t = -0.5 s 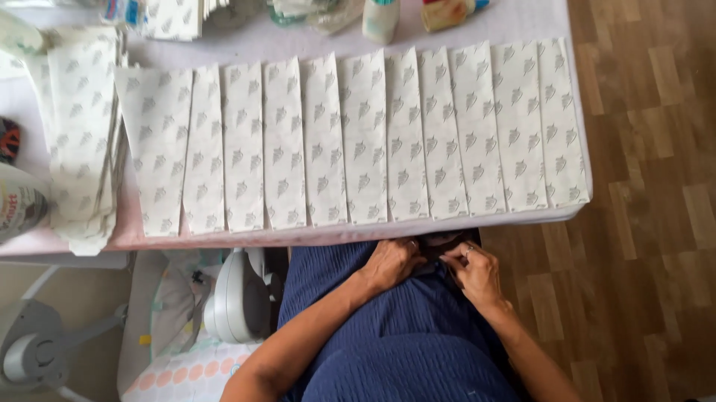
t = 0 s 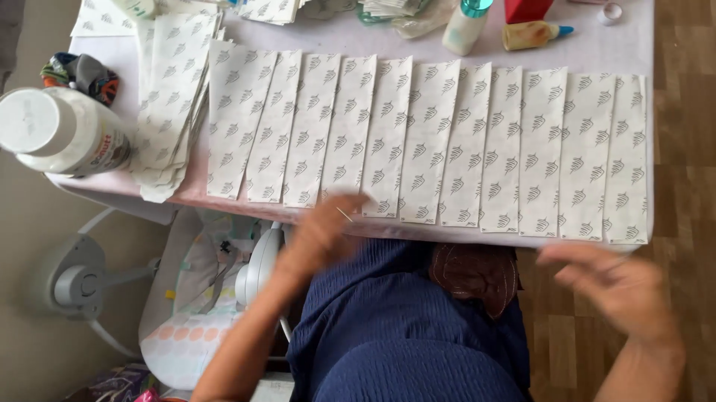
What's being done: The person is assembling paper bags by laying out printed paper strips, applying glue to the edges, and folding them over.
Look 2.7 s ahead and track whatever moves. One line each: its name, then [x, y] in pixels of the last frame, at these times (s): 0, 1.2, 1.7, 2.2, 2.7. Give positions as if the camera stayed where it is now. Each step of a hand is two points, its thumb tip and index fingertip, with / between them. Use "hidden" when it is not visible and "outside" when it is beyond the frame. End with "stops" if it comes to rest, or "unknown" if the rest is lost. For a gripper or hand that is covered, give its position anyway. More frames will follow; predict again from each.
bunch of white printed paper strips: [427, 143] [379, 144] [393, 118] [366, 133] [389, 113]
left hand: [373, 226]/[369, 205] [348, 120]/[294, 104] [391, 135]/[360, 123] [359, 143]/[355, 126] [376, 150]/[355, 137]
right hand: [560, 273]/[552, 248] [407, 160]/[445, 142] [404, 162]/[416, 117] [447, 149]/[446, 137] [466, 168]/[543, 110]

